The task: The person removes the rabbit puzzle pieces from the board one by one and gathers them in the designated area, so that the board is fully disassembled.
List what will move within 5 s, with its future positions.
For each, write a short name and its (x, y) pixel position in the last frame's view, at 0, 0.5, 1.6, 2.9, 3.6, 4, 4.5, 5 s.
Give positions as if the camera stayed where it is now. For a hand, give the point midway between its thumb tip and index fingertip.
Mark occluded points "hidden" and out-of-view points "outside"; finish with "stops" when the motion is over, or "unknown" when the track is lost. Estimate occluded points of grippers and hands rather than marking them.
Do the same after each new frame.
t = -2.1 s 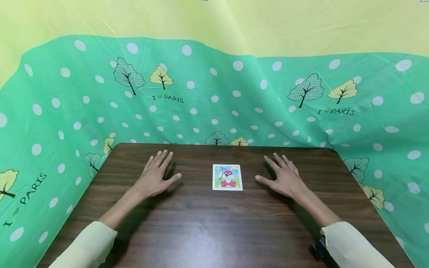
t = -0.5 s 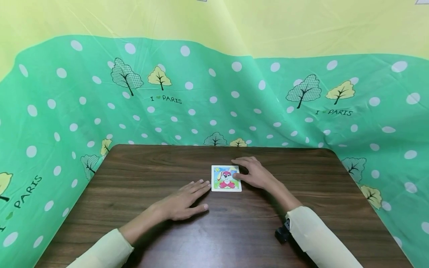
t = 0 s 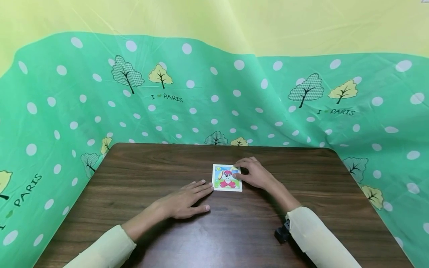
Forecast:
right hand: (241, 172) (235, 169) (227, 170) (227, 172) (227, 171) (227, 171) (227, 169) (227, 167)

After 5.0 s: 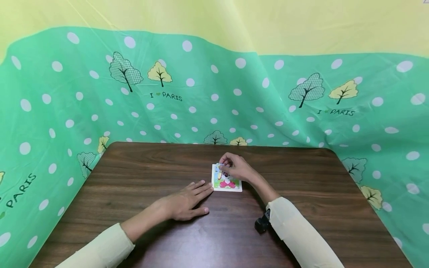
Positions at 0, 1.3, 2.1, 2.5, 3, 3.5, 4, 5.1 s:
blue puzzle corner piece with sun: (221, 167) (253, 166) (259, 167) stops
right hand: (227, 167) (261, 163) (267, 166) (266, 165) (265, 163) (263, 162) (253, 163) (236, 172)

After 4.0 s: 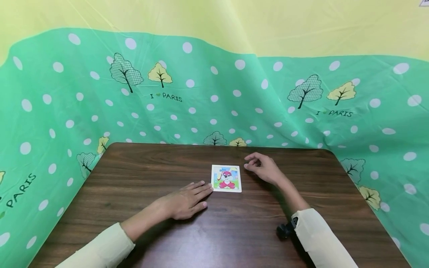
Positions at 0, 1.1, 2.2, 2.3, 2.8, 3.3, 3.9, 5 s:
right hand: (252, 163) (236, 172) stops

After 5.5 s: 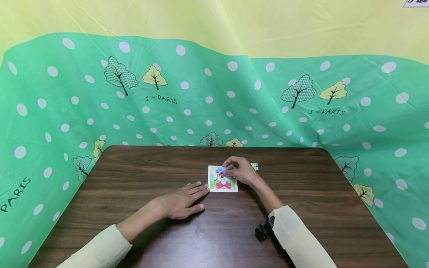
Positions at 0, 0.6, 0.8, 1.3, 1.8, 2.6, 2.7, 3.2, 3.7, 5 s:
blue and red puzzle piece: (221, 170) (226, 171) (229, 171) (234, 174) (246, 172) (263, 170) (264, 169) (267, 166) (265, 166) hidden
right hand: (230, 171) (236, 172) (238, 172) (245, 175) (256, 172) (272, 170) (274, 170) (277, 166) (276, 165) (267, 163)

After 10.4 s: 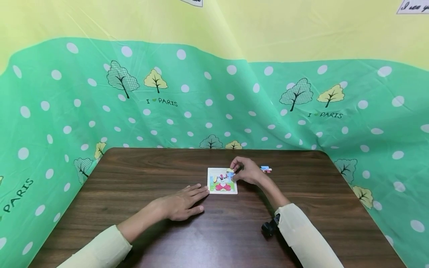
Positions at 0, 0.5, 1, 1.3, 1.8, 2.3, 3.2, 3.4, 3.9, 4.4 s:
blue and yellow puzzle corner piece: (230, 173) (231, 172) (235, 172) (237, 172) (247, 170) (258, 169) (277, 168) stops
right hand: (238, 176) (239, 174) (243, 173) (245, 172) (255, 170) (266, 170) (286, 168) (287, 169) (287, 170) (289, 167)

